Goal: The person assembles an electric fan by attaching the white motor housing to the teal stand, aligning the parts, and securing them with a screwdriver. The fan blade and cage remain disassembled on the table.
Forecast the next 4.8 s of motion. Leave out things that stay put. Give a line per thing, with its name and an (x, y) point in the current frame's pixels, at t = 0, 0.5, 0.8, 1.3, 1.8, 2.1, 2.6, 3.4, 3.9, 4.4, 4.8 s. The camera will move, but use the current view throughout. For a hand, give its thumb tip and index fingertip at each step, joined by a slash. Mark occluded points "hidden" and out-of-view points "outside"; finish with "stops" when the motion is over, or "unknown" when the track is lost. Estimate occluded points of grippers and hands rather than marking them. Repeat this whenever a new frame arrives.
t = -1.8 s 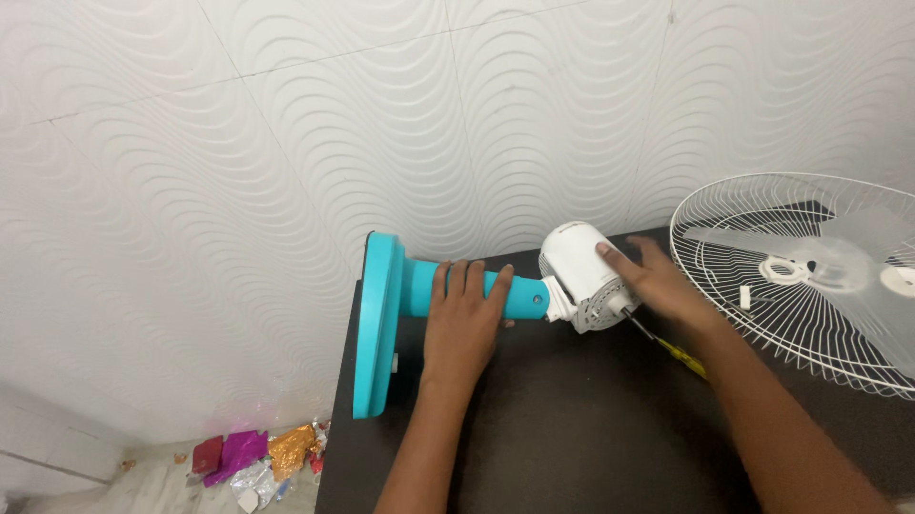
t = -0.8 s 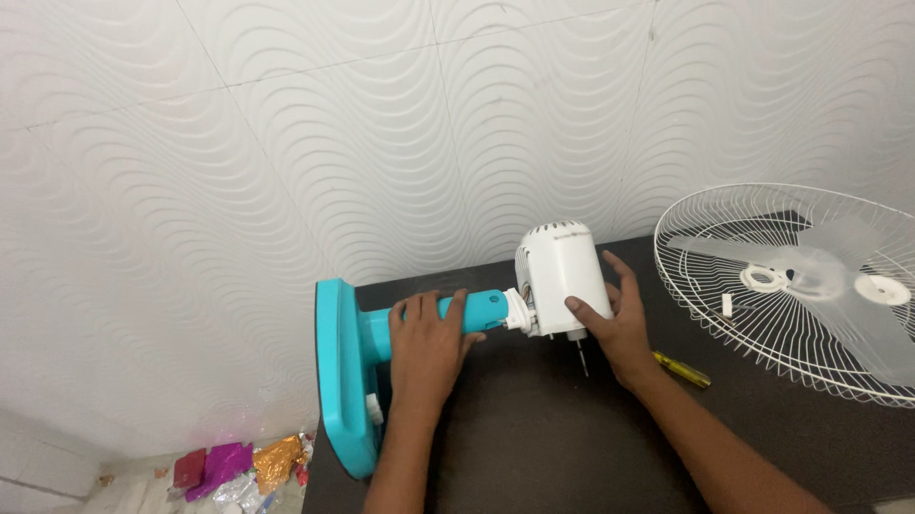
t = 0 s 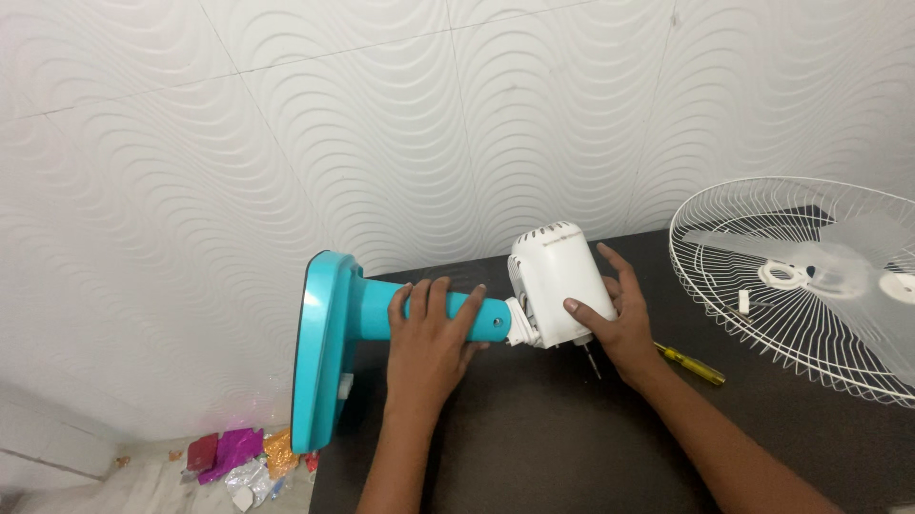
white motor housing: (560, 284) (566, 283) (568, 280) (565, 277) (558, 287) (553, 285) (539, 286) (572, 284) stops
left hand: (483, 344)/(477, 288) (487, 336)/(473, 284) (486, 325)/(470, 279) (485, 323)/(474, 279) (488, 334)/(486, 285) (485, 338)/(486, 288) (468, 332)/(475, 286) (503, 330)/(500, 272) (497, 333)/(499, 280) (505, 336)/(500, 299) (504, 342)/(503, 294)
right hand: (569, 304)/(603, 249) (570, 301)/(608, 252) (573, 297)/(611, 255) (575, 293)/(608, 257) (568, 304)/(598, 255) (571, 303)/(597, 256) (562, 309)/(574, 255) (589, 300)/(609, 269) (589, 298)/(610, 268) (583, 299)/(606, 270) (581, 300)/(603, 270)

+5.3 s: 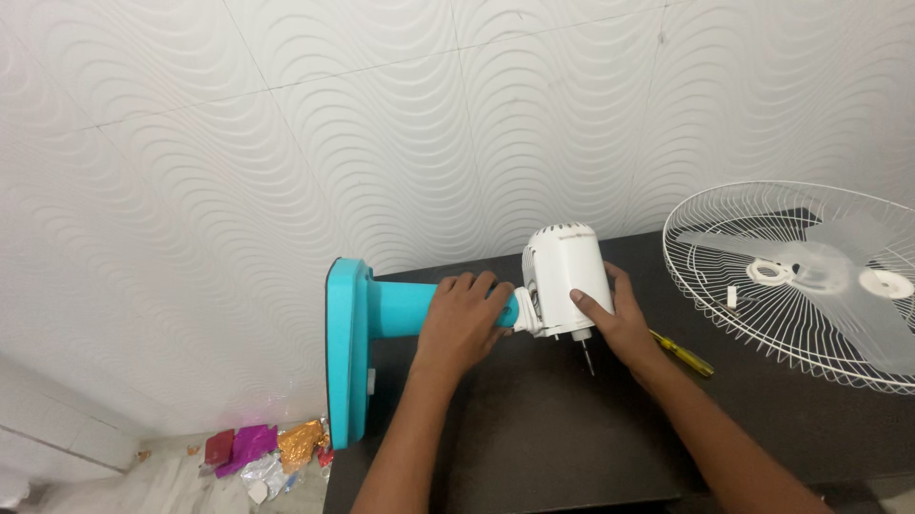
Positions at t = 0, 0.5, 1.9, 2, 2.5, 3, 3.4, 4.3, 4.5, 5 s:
teal fan stand: (389, 311) (385, 312) (384, 312) (382, 311) (385, 311) (384, 311) (384, 314) (390, 333) (390, 335) (389, 351)
white motor housing: (568, 280) (566, 276) (557, 281) (557, 281) (557, 281) (557, 281) (557, 281) (557, 281) (557, 281) (547, 291)
small metal bolt: hidden hidden hidden hidden hidden (630, 265) (515, 323) (508, 311) (505, 313) hidden
right hand: (574, 294)/(603, 268) (569, 295)/(603, 271) (677, 259)/(683, 254) (712, 273)/(720, 270) (723, 309)/(730, 303) (642, 277)/(640, 271) (524, 332)/(521, 320) (508, 314)/(510, 308) (502, 323)/(509, 315) (569, 273)/(572, 253)

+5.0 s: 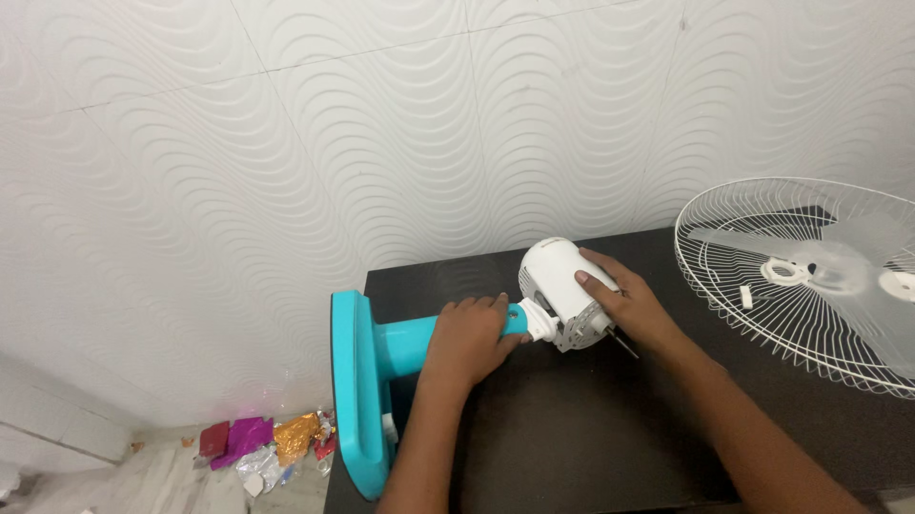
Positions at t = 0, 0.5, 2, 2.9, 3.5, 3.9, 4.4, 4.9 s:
teal fan stand: (395, 348) (391, 358) (400, 331) stops
white wire fan cage with blade: (818, 280) (818, 280) (818, 280) (868, 285) (879, 279) (874, 284) (832, 296) (832, 296)
small metal nut: hidden hidden hidden (712, 300) hidden hidden hidden (562, 375)
left hand: (523, 340)/(503, 296) (520, 338)/(508, 298) (500, 310)/(506, 290) (723, 378)/(720, 364) (717, 304)/(702, 298) (698, 309)/(703, 308) (666, 362)/(651, 338) (557, 370)/(540, 347)
right hand: (582, 270)/(584, 249) (589, 282)/(587, 258) (707, 250)/(711, 242) (799, 368)/(810, 350) (806, 365)/(814, 347) (802, 373)/(808, 361) (687, 391)/(691, 352) (569, 385)/(566, 370)

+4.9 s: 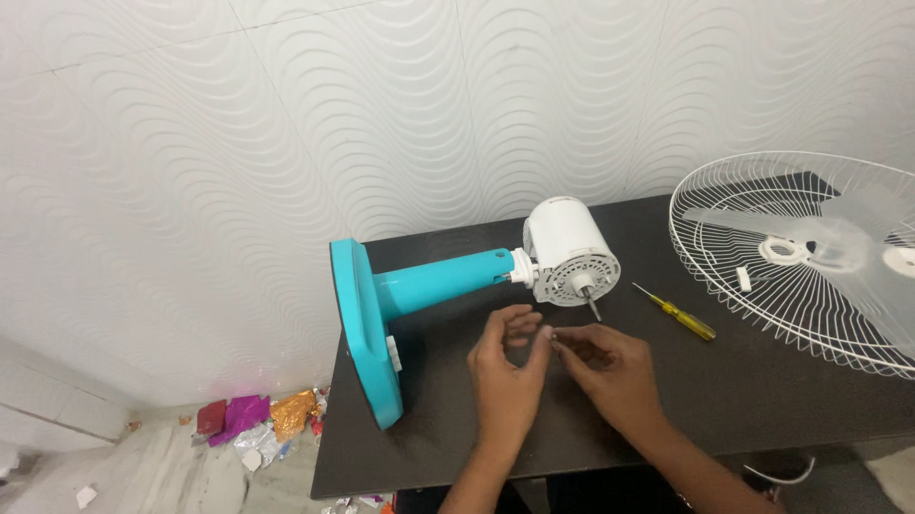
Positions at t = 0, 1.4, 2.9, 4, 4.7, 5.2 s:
teal fan stand: (397, 294) (394, 290) (399, 302) (399, 312) stops
white motor housing: (570, 251) (568, 247) (604, 269) (630, 263) stops
small metal nut: (552, 337) hidden (614, 194) (544, 295) (543, 295) hidden
left hand: (547, 331)/(530, 309) (495, 268)/(496, 246) (526, 305)/(526, 268) stops
right hand: (558, 347)/(556, 333) (553, 324)/(554, 312) (615, 194)/(620, 192) (553, 300)/(552, 291) (551, 301)/(550, 293) (548, 309)/(547, 295)

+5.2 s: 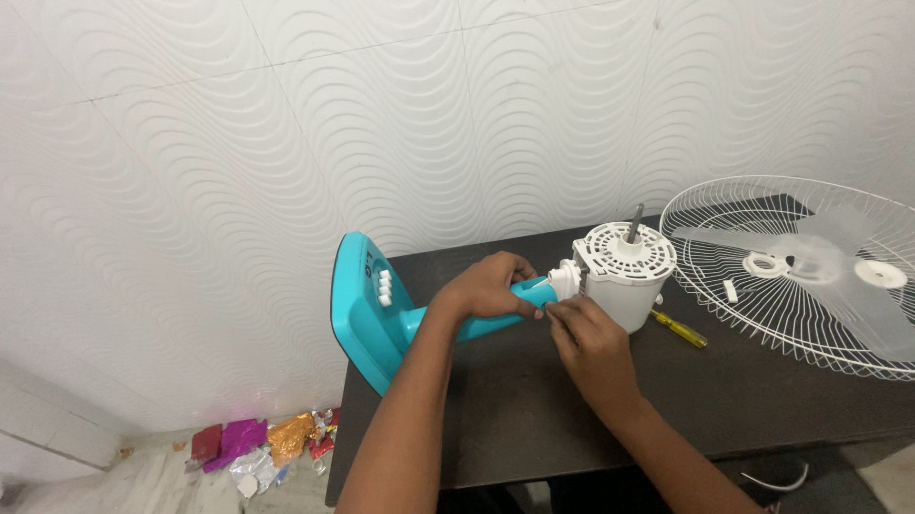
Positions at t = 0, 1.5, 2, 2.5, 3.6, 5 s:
right hand: (552, 320)/(551, 307) (549, 320)/(551, 306) (549, 328)/(563, 321) (549, 323)/(554, 313) (546, 323)/(551, 322) (558, 328)/(548, 311)

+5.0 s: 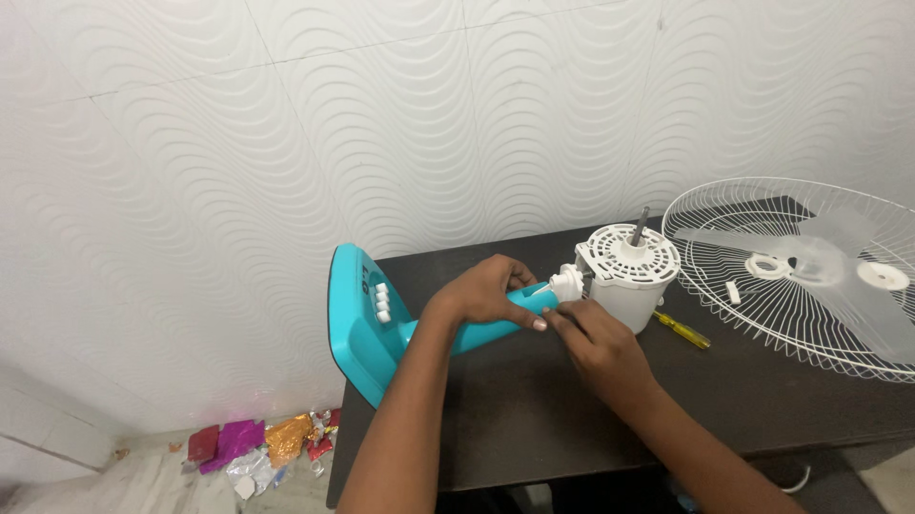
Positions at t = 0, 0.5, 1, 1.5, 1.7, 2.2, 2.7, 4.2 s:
teal fan stand: (406, 336) (409, 335) (407, 331) (408, 335) (407, 336) (407, 335) (410, 336) (408, 304)
white motor housing: (629, 276) (629, 276) (629, 276) (629, 276) (629, 276) (629, 276) (629, 276) (559, 253)
left hand: (538, 332)/(533, 292) (537, 333)/(531, 292) (533, 334)/(529, 294) (535, 333)/(528, 293) (532, 330)/(527, 290) (534, 333)/(529, 292) (535, 337)/(526, 296) (501, 281)/(501, 268)
right hand: (560, 329)/(551, 312) (552, 315)/(551, 314) (553, 333)/(551, 316) (549, 323)/(551, 316) (549, 318)/(546, 318) (545, 333)/(544, 319) (547, 326)/(552, 319) (582, 296)/(585, 284)

